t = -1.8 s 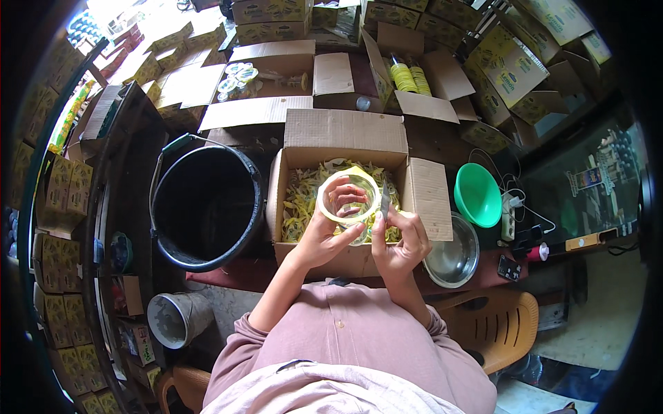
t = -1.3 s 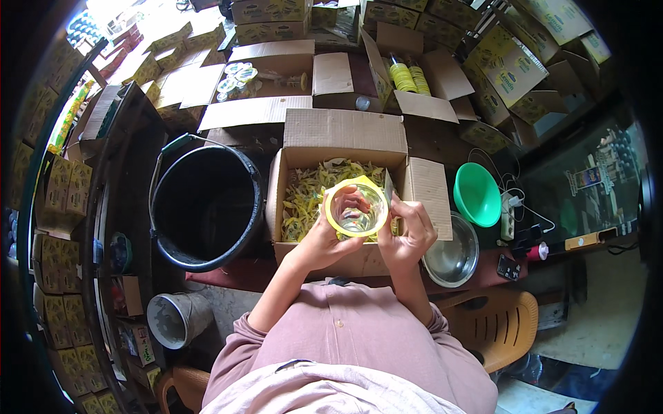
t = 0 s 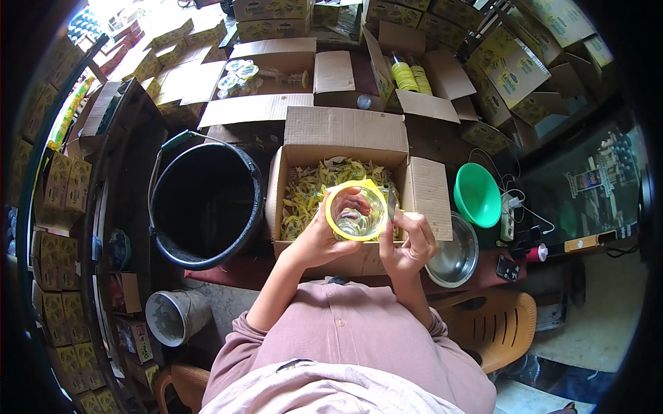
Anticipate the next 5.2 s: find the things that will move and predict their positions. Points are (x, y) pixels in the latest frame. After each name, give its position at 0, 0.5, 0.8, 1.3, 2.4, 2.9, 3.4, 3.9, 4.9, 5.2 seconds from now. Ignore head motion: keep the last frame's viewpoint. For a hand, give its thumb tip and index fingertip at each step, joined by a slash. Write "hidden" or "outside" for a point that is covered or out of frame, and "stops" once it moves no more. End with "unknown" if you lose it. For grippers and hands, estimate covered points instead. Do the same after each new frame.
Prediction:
small metal cutter blade: (392, 202) (385, 197) (381, 202) (382, 199) (384, 192) (384, 199) (384, 190) (383, 198) (391, 199) (388, 198)
left hand: (362, 241)/(357, 189) (357, 243)/(356, 193) (355, 239)/(354, 191) (355, 245)/(357, 197) (363, 235)/(355, 189) (360, 230)/(351, 182) (361, 235)/(356, 190) (360, 233)/(354, 191) (362, 246)/(363, 200) (365, 248)/(368, 205)
right hand: (387, 220)/(392, 207) (385, 217)/(388, 204) (381, 219)/(384, 208) (383, 218)/(385, 205) (382, 210)/(386, 193) (381, 217)/(385, 206) (382, 209)/(387, 192) (382, 216)/(385, 203) (387, 219)/(392, 204) (387, 218)/(391, 206)

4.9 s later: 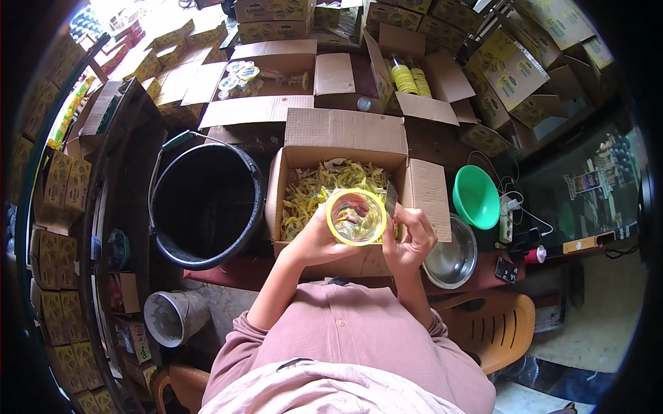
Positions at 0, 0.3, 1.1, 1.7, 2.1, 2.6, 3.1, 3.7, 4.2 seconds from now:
clear plastic cup with yellow rim: (356, 217) (358, 223) (350, 208) (352, 211) (351, 214) (352, 218) (352, 216) (351, 218) (320, 199)
small metal cutter blade: (391, 200) (388, 199) (392, 201) (384, 201) (387, 205) (383, 198) (383, 201) (384, 202) (372, 223)
left hand: (361, 246)/(363, 201) (365, 248)/(368, 206) (368, 235)/(353, 188) (365, 237)/(355, 193) (366, 241)/(357, 195) (365, 244)/(360, 200) (361, 244)/(359, 201) (356, 249)/(358, 198) (340, 223)/(325, 181)
right hand: (387, 220)/(391, 205) (387, 219)/(391, 207) (386, 219)/(393, 206) (382, 217)/(385, 202) (384, 221)/(389, 208) (384, 216)/(387, 204) (383, 218)/(386, 206) (384, 215)/(388, 204) (380, 224)/(389, 182)

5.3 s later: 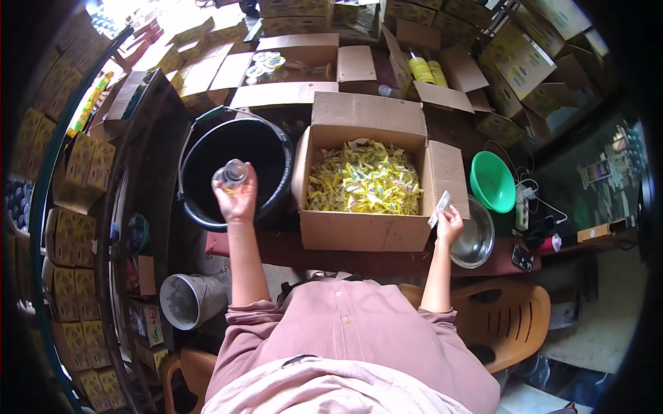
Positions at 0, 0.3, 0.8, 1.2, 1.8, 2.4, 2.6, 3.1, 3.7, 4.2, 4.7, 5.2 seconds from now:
clear plastic cup with yellow rim: (233, 176) (233, 177) (235, 175) (212, 159) (353, 69) (387, 81) (384, 92) (383, 97) (390, 79) (390, 79) (390, 79) hidden
sealed cup with yellow Lemon lid: (320, 71) (320, 71) (320, 71) (320, 71) (320, 71) (320, 71) (320, 71) (320, 71) (320, 71) (320, 71) (319, 69) (314, 126)
left hand: (213, 175)/(226, 162) (221, 176)/(238, 158) (223, 173)/(244, 157) (214, 179)/(247, 163) (206, 193)/(224, 175) (203, 201)/(216, 183) (200, 201)/(213, 184) (202, 201)/(216, 182) (205, 201)/(221, 185) (212, 198)/(225, 187) (211, 196)/(227, 185) (301, 199)/(265, 165)
right hand: (440, 207)/(451, 202) (437, 209)/(468, 206) (354, 180)/(371, 143) (246, 180)/(248, 152) (379, 103)/(386, 93) (380, 100)/(384, 88) (380, 117)/(380, 107) (379, 121)/(381, 109) (406, 113)/(407, 100) (327, 84)/(330, 66) (318, 76)/(322, 60) (312, 146)/(311, 110)

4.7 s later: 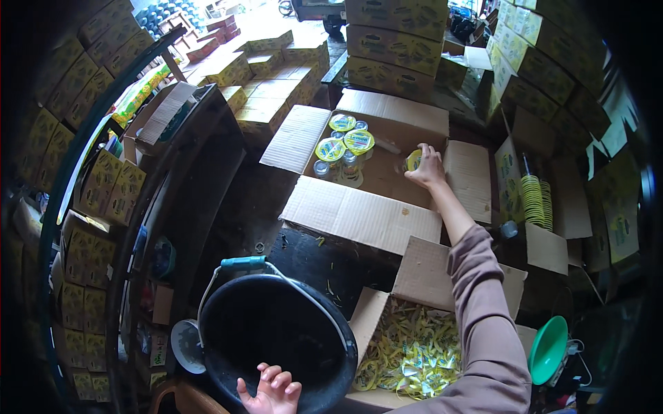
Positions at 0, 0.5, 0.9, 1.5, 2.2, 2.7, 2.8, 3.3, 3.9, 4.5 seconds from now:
small metal cutter blade: (481, 403) (481, 403) (481, 403) (487, 377) (493, 395) (325, 394) (297, 395) (278, 389) (283, 383) (314, 375)
sealed cup with yellow Lemon lid: (412, 162) (394, 410) (298, 395) (278, 341) (292, 366) (292, 363) (290, 362) (290, 360) (291, 356) (289, 353)
left hand: (238, 380)/(259, 367) outside/(313, 401) outside/(319, 392) (301, 359)/(283, 337) (317, 381)/(289, 359) (319, 378)/(286, 353) (317, 376)/(286, 353) (314, 375)/(290, 353) (313, 371)/(291, 350) (310, 365)/(284, 345)
right hand: (409, 173)/(418, 149) outside/(401, 399) outside (479, 385)/(484, 385) (491, 397)/(495, 391) (357, 396)/(342, 393) (336, 399)/(310, 395) (316, 393)/(285, 391) (319, 387)/(289, 384) (364, 374)/(329, 377)

